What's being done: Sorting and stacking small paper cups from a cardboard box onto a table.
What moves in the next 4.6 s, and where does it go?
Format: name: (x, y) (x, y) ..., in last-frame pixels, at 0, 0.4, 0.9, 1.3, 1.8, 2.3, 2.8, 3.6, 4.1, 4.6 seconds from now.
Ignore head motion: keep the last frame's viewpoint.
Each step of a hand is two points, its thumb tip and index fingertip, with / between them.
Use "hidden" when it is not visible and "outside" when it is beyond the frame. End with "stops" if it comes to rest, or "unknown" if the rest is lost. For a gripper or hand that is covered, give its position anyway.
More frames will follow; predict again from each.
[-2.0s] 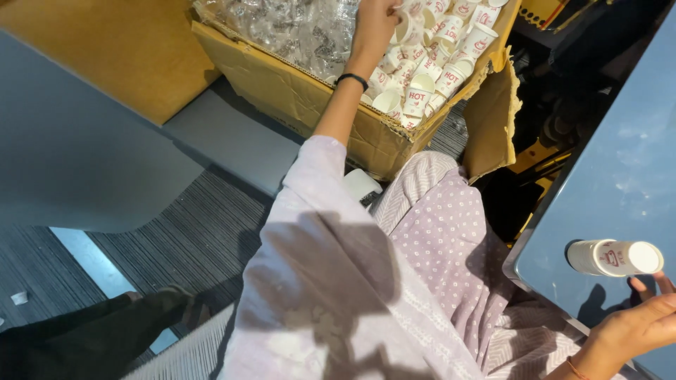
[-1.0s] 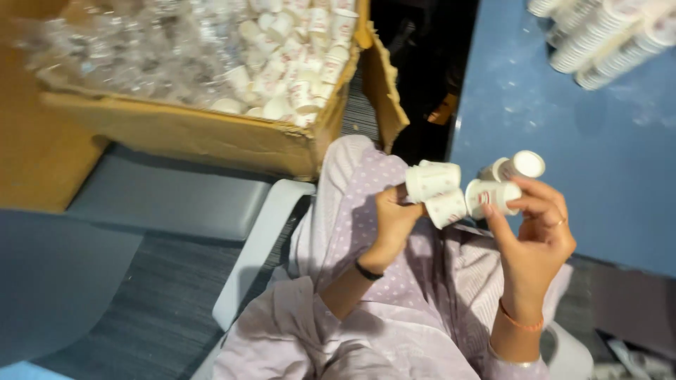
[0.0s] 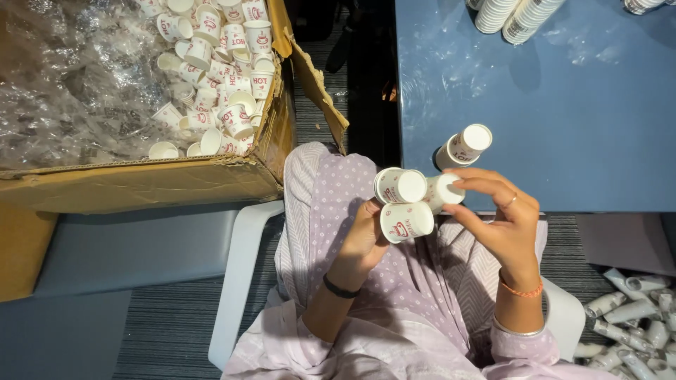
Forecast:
white paper cup: (444, 192) (480, 139) (472, 140) hidden hidden hidden hidden hidden hidden hidden
white paper cup: (407, 222) (404, 221) (410, 213) (487, 134) (474, 141) hidden hidden hidden hidden hidden
white paper cup: (404, 186) (403, 188) (399, 183) (402, 178) (420, 190) (487, 132) (476, 141) hidden hidden hidden
white paper cup: hidden hidden hidden hidden hidden (411, 191) (420, 198) (478, 143) hidden hidden
white paper cup: hidden hidden hidden hidden hidden (385, 195) (388, 199) (418, 207) (488, 137) (481, 142)
left hand: (400, 208)/(408, 200) (395, 208)/(402, 198) (399, 204)/(398, 189) (387, 192)/(400, 188) (395, 202)/(409, 194) (397, 205)/(401, 197) (395, 208)/(403, 197) (401, 210)/(409, 188) (401, 208)/(415, 205) (377, 191)/(399, 198)
right hand: (445, 207)/(457, 185) (478, 147)/(488, 144) (410, 230)/(421, 195) (482, 148)/(500, 128) (424, 208)/(439, 174) (484, 145)/(494, 135) (416, 217)/(430, 179) (424, 239)/(445, 182) (478, 149)/(500, 135) (533, 135)/(516, 124)

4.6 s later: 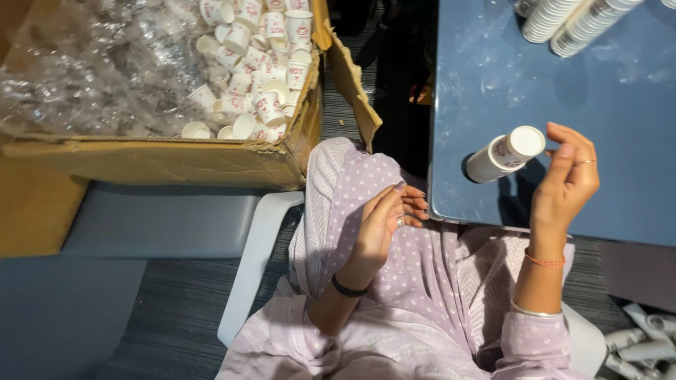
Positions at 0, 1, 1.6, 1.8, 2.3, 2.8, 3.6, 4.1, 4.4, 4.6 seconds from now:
white paper cup: hidden hidden hidden hidden (258, 25) (469, 202) (527, 139) (522, 140) hidden hidden
white paper cup: hidden hidden hidden hidden hidden hidden (438, 204) (517, 182) (535, 139) (524, 140)
white paper cup: hidden hidden hidden hidden hidden (444, 230) (426, 244) (439, 251) (455, 242) (446, 229)
left hand: (397, 187)/(419, 196) (283, 93)/(281, 54) (272, 91)/(271, 72) (270, 86)/(266, 71) (268, 46)/(262, 23) (440, 228)/(449, 215) (417, 209)/(438, 222) (431, 226)/(451, 216) (436, 238)/(452, 220) (427, 230)/(431, 200)
right hand: (568, 144)/(551, 131) (559, 153)/(537, 142) (555, 151)/(533, 142) (560, 153)/(539, 142) (574, 153)/(564, 140) (473, 247)/(527, 207) (524, 152)/(543, 137) (501, 200)/(545, 176) (524, 151)/(554, 119) (482, 227)/(512, 178)

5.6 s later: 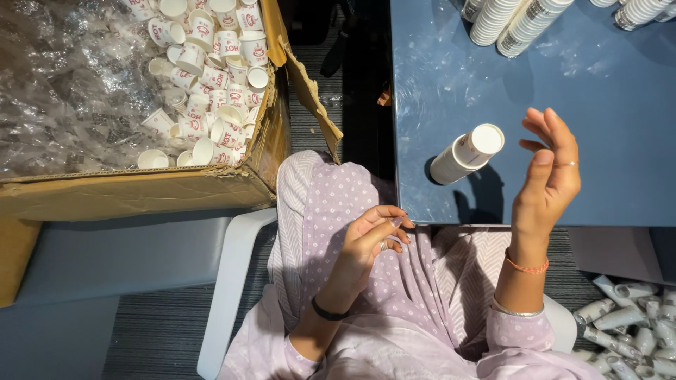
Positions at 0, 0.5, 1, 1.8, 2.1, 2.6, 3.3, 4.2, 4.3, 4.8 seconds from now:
white paper cup: hidden hidden hidden (421, 216) (472, 145) (480, 146) hidden hidden hidden hidden
white paper cup: hidden hidden hidden hidden (433, 172) (464, 211) (478, 152) hidden hidden hidden
white paper cup: hidden hidden hidden (403, 182) (405, 177) (436, 226) (433, 228) (482, 140) stops
left hand: (395, 222)/(404, 216) (299, 206)/(309, 192) (223, 136)/(204, 133) (393, 211)/(398, 199) (387, 199)/(397, 193) (413, 227)/(427, 222) (406, 236)/(417, 221) (368, 213)/(384, 220) (349, 208)/(367, 212) (167, 101)/(162, 94)
right hand: (537, 146)/(540, 116) (502, 143)/(485, 140) (507, 143)/(489, 135) (414, 233)/(441, 211) (491, 189)/(498, 161) (466, 225)/(475, 200) (424, 257)/(466, 219) (511, 150)/(517, 133) (491, 150)/(491, 140) (469, 159)/(478, 154)

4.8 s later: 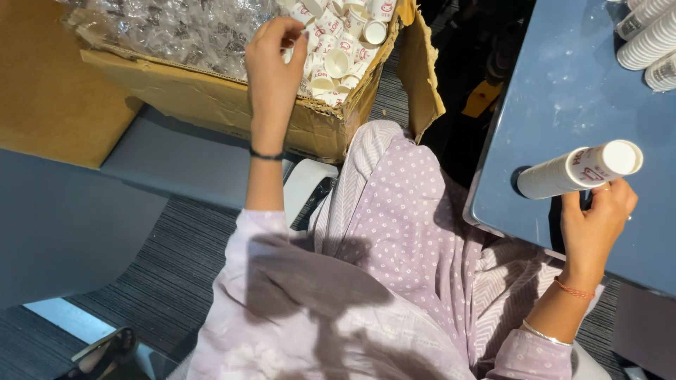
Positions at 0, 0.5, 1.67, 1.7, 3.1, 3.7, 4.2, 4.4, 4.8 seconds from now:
white paper cup: hidden hidden hidden hidden (625, 116) (612, 103) (581, 83) (648, 120) (627, 150)
left hand: (301, 36)/(300, 28) (322, 93)/(296, 61) (331, 82)/(331, 67) (331, 81)/(330, 65) (614, 173)/(608, 156) (607, 153)/(648, 113) (584, 110)/(588, 51) (645, 147)/(656, 93) (637, 182)/(662, 104)
right hand: (568, 189)/(579, 188) (565, 189)/(578, 190) (567, 188)/(576, 189) (567, 188)/(576, 188) (570, 188)/(584, 184) (573, 185)/(585, 175) (579, 187)/(584, 176) (581, 190)/(582, 178) (585, 189)/(583, 192)

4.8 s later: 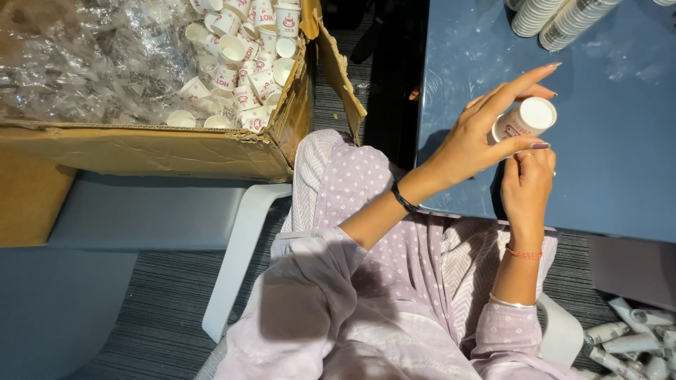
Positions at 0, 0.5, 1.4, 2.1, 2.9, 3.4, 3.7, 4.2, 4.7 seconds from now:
stack of paper cups: (505, 135) (505, 135) (505, 135) (505, 135) (505, 135) (505, 135) (505, 135) (505, 135) (491, 150)
clear plastic sleeve: hidden hidden (113, 74) (341, 92) (480, 308) (491, 243) (549, 122) (514, 122) (501, 141)
white paper cup: (527, 119) (518, 134) (518, 134) (518, 134) (518, 134) (518, 134) hidden hidden hidden
left hand: (543, 147)/(543, 73) (358, 148)/(361, 129) (114, 61)/(110, 59) (316, 182)/(303, 179) (419, 248)/(421, 246) (450, 194)/(464, 170) (487, 114)/(495, 83) (460, 140)/(468, 114) (441, 148)/(463, 116)
right hand: (512, 157)/(512, 160) (515, 162)/(506, 160) (520, 171)/(511, 162) (476, 235)/(468, 224) (465, 258)/(435, 233) (547, 200)/(539, 204) (563, 124)/(566, 120) (517, 144)/(517, 138) (504, 156)/(520, 145)

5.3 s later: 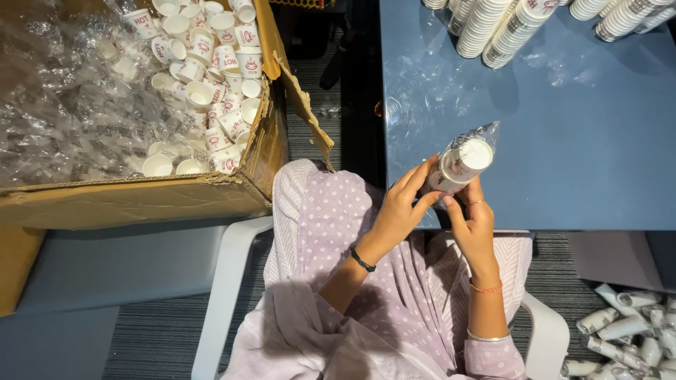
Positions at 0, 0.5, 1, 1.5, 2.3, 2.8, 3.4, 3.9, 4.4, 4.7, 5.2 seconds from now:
stack of paper cups: (456, 169) (428, 165) (413, 155) (440, 154) (444, 158) (442, 157) (452, 158) (453, 162) (484, 168) (535, 93) (561, 30)
clear plastic sleeve: (463, 159) (426, 163) (412, 153) (440, 154) (442, 157) (440, 157) (450, 158) (452, 161) (492, 166) (542, 89) (564, 29)
left hand: (439, 192)/(432, 155) (433, 207)/(412, 173) (430, 194)/(416, 188) (431, 190)/(420, 198) (448, 205)/(445, 181) (430, 194)/(430, 185) (444, 200)/(441, 185) (428, 192)/(423, 183) (431, 199)/(429, 181) (431, 195)/(433, 182) (432, 198)/(436, 192)
right hand: (447, 197)/(469, 164) (453, 195)/(459, 176) (451, 196)/(452, 190) (444, 209)/(447, 202) (460, 193)/(472, 194) (442, 206)/(461, 193) (455, 196)/(468, 202) (446, 208)/(460, 213) (453, 199)/(482, 169) (503, 130)/(543, 108) (528, 61)/(570, 44)

